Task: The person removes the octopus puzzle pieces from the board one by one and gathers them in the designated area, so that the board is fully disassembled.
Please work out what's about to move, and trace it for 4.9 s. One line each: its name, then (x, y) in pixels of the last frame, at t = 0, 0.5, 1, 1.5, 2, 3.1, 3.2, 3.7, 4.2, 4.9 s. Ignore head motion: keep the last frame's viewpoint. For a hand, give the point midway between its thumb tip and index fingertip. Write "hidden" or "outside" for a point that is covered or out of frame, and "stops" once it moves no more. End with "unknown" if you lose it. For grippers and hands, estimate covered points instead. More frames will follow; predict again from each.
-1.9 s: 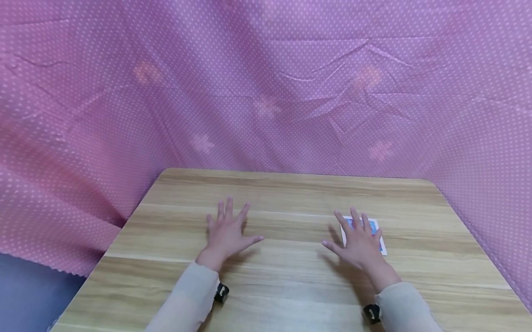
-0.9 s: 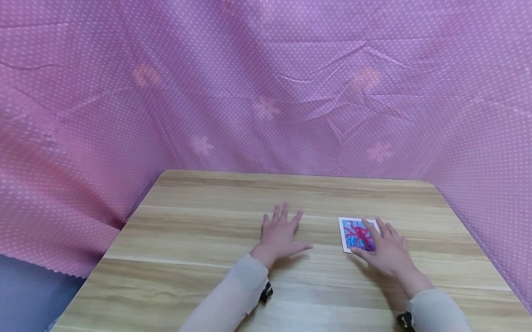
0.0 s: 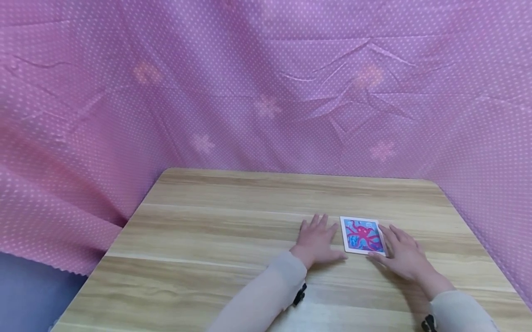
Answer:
white octopus puzzle board: (363, 236) (363, 236) (362, 235) (352, 235) (337, 235) (303, 240) (301, 240) (296, 245) stops
blue corner puzzle piece: (351, 225) (351, 225) (349, 224) (340, 224) (325, 224) (292, 229) (291, 230) (285, 233) stops
blue and pink edge puzzle piece: (362, 226) (362, 226) (360, 225) (351, 225) (336, 225) (303, 230) (301, 230) (295, 234) stops
light blue corner puzzle piece: (372, 226) (372, 226) (371, 226) (362, 226) (347, 226) (314, 230) (312, 231) (306, 234) stops
pink tentacle edge puzzle piece: (352, 235) (352, 235) (351, 235) (342, 235) (326, 234) (292, 239) (291, 240) (285, 243) stops
pink octopus center puzzle piece: (363, 235) (363, 235) (362, 235) (352, 234) (337, 234) (303, 239) (301, 240) (295, 243) stops
left hand: (339, 238) (344, 239) (342, 240) (332, 239) (315, 239) (282, 245) unknown
right hand: (369, 238) (372, 241) (371, 242) (362, 242) (346, 242) (314, 247) (312, 248) (308, 251) (307, 255) (304, 246)

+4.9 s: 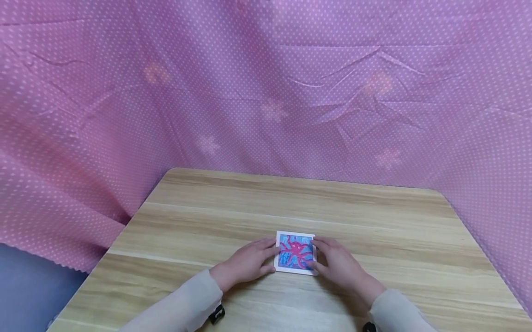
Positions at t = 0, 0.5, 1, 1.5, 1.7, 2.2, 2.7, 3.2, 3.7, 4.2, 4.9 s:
blue corner puzzle piece: (286, 240) (286, 240) (286, 240) (286, 240) (284, 239) (284, 239) (285, 238) (287, 236) (308, 230) (325, 234) (326, 240)
right hand: (306, 251) (289, 242) (279, 238) (279, 239) (279, 239) (278, 240) (279, 239) (284, 233) (306, 227) (321, 230) (324, 235)

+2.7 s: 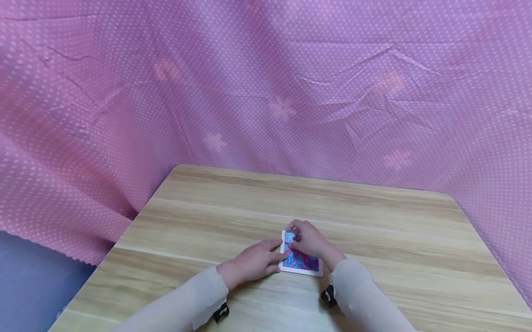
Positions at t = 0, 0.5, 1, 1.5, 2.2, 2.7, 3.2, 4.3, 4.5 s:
blue corner puzzle piece: (290, 237) (293, 235) (314, 230) (331, 234) (332, 240) stops
right hand: (284, 238) (289, 232) (311, 226) (327, 230) (330, 235) (328, 234) (315, 228) (290, 239) (290, 239)

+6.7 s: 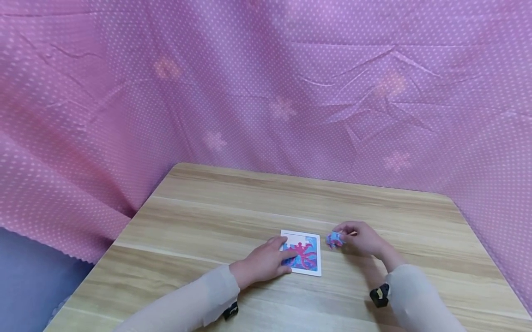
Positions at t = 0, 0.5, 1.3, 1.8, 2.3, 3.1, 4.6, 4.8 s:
blue and pink edge puzzle piece: (337, 238) (345, 243) (349, 246) stops
light blue corner puzzle piece: (311, 242) (311, 242) (311, 242) (311, 242) (311, 242) (313, 242) (342, 243) (351, 246)
right hand: (333, 234) (341, 240) (347, 242) (335, 235) (312, 237) (304, 246) (339, 238) (348, 240)

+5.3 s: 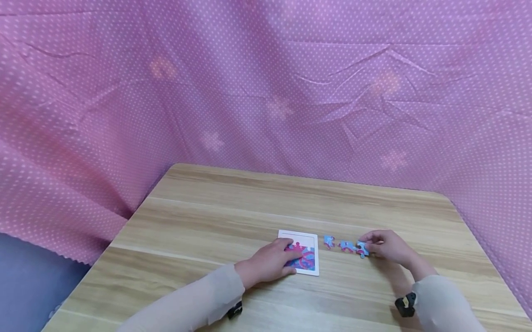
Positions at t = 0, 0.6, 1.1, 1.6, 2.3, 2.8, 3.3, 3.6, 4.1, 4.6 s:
pink tentacle edge puzzle piece: hidden hidden hidden hidden (290, 249) (290, 249) (290, 249) (289, 249) (293, 247) (310, 239)
left hand: (297, 263) (297, 263) (299, 261) (298, 258) (283, 261) (281, 265) stops
right hand: (358, 245) (360, 246) (359, 242) (345, 228) (303, 235) (290, 242) (288, 247) (289, 246) (291, 242) (309, 235)

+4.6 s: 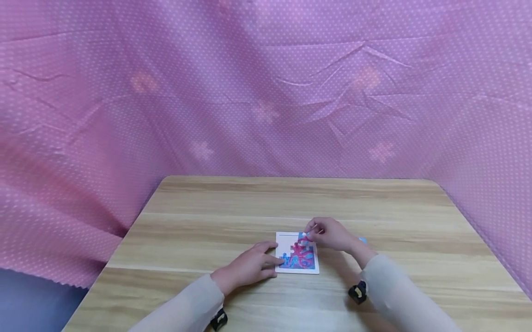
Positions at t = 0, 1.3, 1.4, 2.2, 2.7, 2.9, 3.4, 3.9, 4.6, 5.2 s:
pink tentacle edge puzzle piece: (304, 239) (328, 255) stops
pink octopus center puzzle piece: (297, 251) (297, 251) (297, 251) (297, 251) (297, 251) (297, 249) (296, 249) (301, 245) (331, 244) (344, 255)
right hand: (303, 235) (327, 252) (327, 253) (307, 243) (294, 244) (293, 245) (293, 246) (298, 239) (328, 239) (341, 250)

